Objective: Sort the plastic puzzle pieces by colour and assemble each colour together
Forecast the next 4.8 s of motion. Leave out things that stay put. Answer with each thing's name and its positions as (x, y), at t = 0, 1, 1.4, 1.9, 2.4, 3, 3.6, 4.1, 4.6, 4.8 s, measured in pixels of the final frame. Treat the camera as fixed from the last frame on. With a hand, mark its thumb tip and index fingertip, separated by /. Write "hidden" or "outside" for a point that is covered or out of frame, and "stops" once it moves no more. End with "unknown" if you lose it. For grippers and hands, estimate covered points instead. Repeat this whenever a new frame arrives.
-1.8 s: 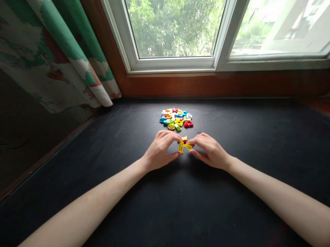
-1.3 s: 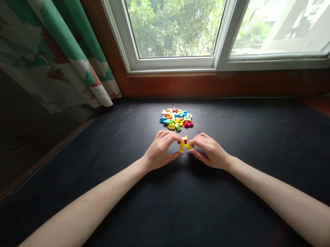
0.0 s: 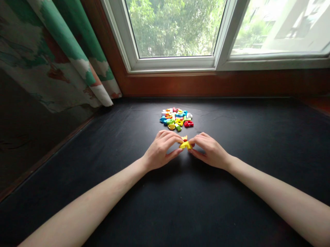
left hand: (182, 148)/(183, 145) (183, 152)/(184, 142) (182, 151)/(183, 143) (182, 152)/(181, 144) (186, 158)/(180, 148) (184, 153)/(181, 144) stops

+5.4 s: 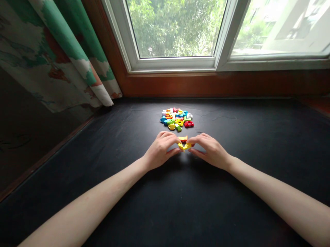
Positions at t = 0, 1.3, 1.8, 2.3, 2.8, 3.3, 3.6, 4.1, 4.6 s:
yellow plastic puzzle piece: (184, 146) (195, 140) stops
yellow plastic puzzle piece: (172, 127) (172, 127) (172, 127) (172, 127) (171, 124) (168, 123) (169, 120) (172, 124) (191, 150)
left hand: (183, 149)/(181, 147) (183, 155)/(187, 142) (181, 150)/(185, 142) (171, 126)/(171, 123) (172, 126)/(171, 124) (171, 127)/(167, 126) (169, 120)/(167, 124) (174, 122)/(171, 124) (184, 153)/(188, 150)
right hand: (189, 150)/(187, 145) (199, 141)/(199, 141) (202, 133)/(201, 133) (206, 129)/(204, 131) (206, 130)/(204, 131) (206, 130)/(204, 131) (206, 130)/(204, 131) (206, 131)/(204, 132) (191, 154)/(192, 153)

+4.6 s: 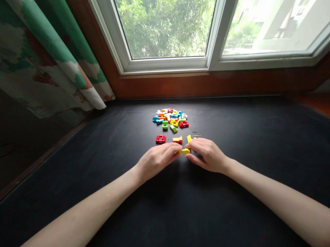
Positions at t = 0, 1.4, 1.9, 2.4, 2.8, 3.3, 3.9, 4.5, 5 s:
yellow plastic puzzle piece: (185, 151) (183, 158) (183, 156) (184, 154) (182, 154) (182, 155) (183, 154) (185, 154) (186, 154)
left hand: (179, 155)/(183, 151) (181, 164)/(180, 156) (181, 162)/(182, 151) (182, 157)/(183, 150) (183, 157)/(184, 148) (184, 158)/(182, 151) (182, 161)/(183, 139) (183, 162)/(183, 146) (182, 156)/(180, 154)
right hand: (186, 155)/(187, 154) (186, 160)/(189, 160) (187, 161)/(192, 161) (186, 162)/(194, 163) (188, 157)/(191, 157) (188, 159)/(188, 160) (187, 161)/(186, 152) (188, 160)/(188, 153) (187, 161)/(192, 155)

